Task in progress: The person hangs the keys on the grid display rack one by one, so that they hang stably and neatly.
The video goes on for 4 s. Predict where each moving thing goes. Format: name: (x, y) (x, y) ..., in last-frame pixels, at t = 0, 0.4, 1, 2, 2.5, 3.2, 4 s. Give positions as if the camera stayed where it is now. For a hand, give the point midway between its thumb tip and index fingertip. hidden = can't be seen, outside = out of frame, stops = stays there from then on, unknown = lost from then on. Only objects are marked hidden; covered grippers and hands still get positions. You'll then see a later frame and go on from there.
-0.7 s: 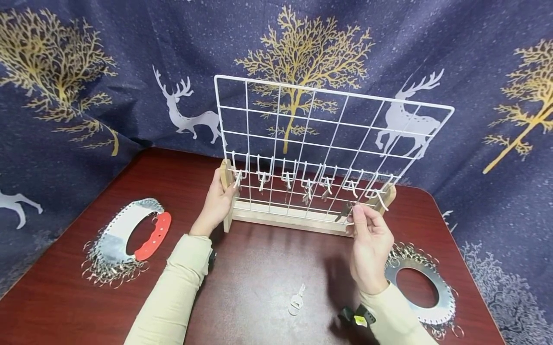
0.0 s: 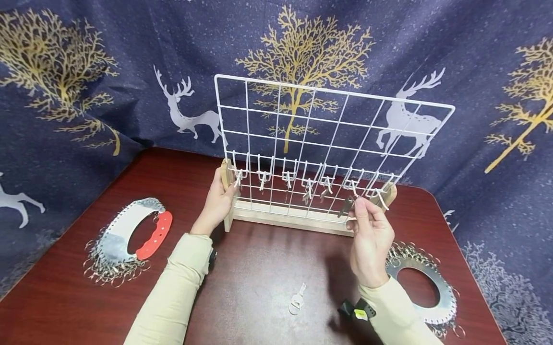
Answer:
metal key with ring: (347, 208) (348, 205) (351, 196) stops
silver key with ring: (297, 300) (297, 300) (297, 300) hidden hidden (295, 290) (355, 243)
right hand: (357, 201) (357, 201) (298, 259) (291, 308) (295, 304) (300, 295) (345, 242)

